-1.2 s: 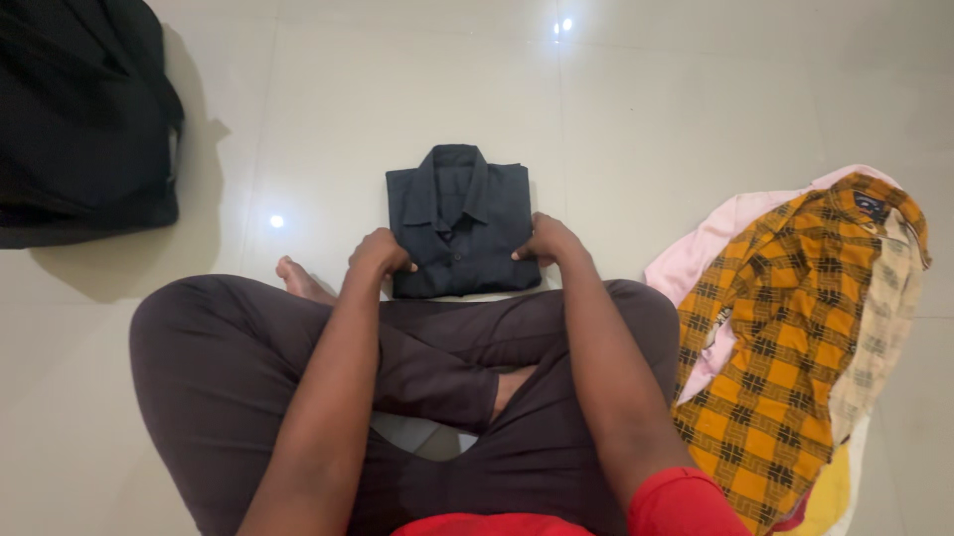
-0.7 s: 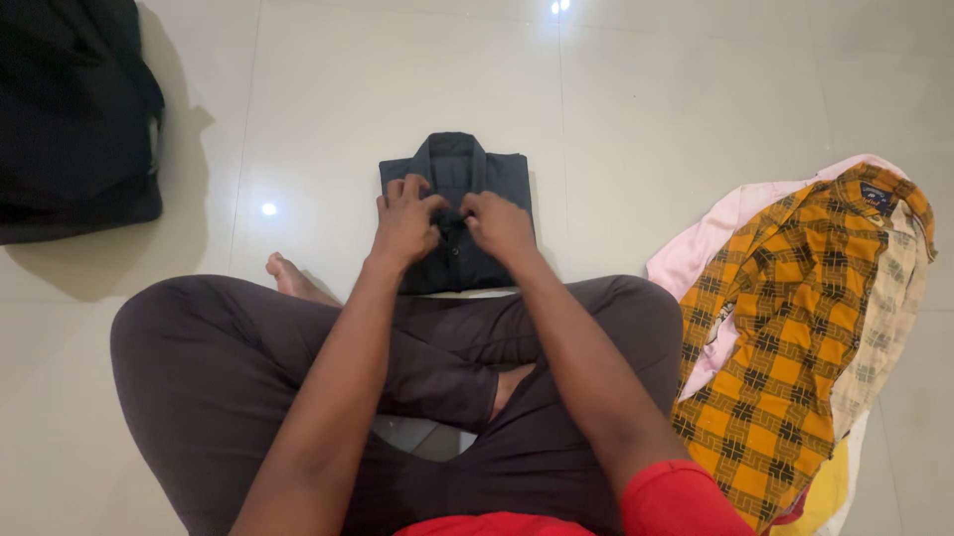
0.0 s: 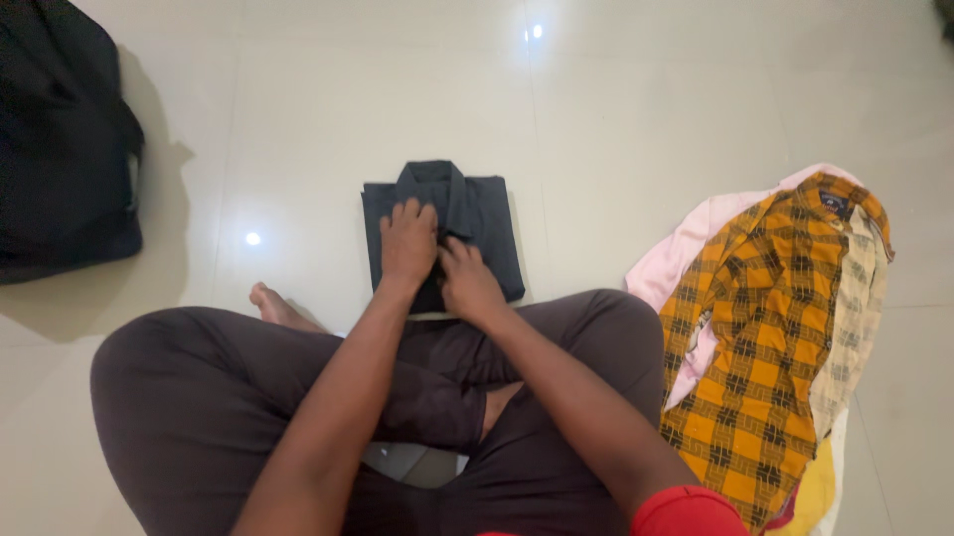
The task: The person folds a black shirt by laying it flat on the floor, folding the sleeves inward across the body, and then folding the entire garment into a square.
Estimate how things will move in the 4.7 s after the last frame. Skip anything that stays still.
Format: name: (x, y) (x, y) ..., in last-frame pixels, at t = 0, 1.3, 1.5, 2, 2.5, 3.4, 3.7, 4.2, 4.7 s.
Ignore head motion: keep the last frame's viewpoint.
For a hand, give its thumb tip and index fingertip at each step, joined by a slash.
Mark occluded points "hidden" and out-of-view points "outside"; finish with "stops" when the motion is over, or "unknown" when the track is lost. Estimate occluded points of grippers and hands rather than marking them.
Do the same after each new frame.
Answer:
left hand: (433, 227)/(432, 220) (449, 236)/(429, 226) (434, 242)/(400, 225) (440, 246)/(384, 215) (442, 258)/(384, 226) (406, 265)/(363, 255) (401, 260)/(361, 252) (415, 273)/(375, 268) (419, 266)/(383, 230)
right hand: (442, 282)/(438, 245) (499, 217)/(495, 216) (466, 225)/(486, 184) (461, 250)/(478, 209) (516, 199)/(482, 182) (488, 227)/(527, 188) (513, 198)/(517, 194) (488, 240)/(518, 230) (486, 238)/(514, 194)

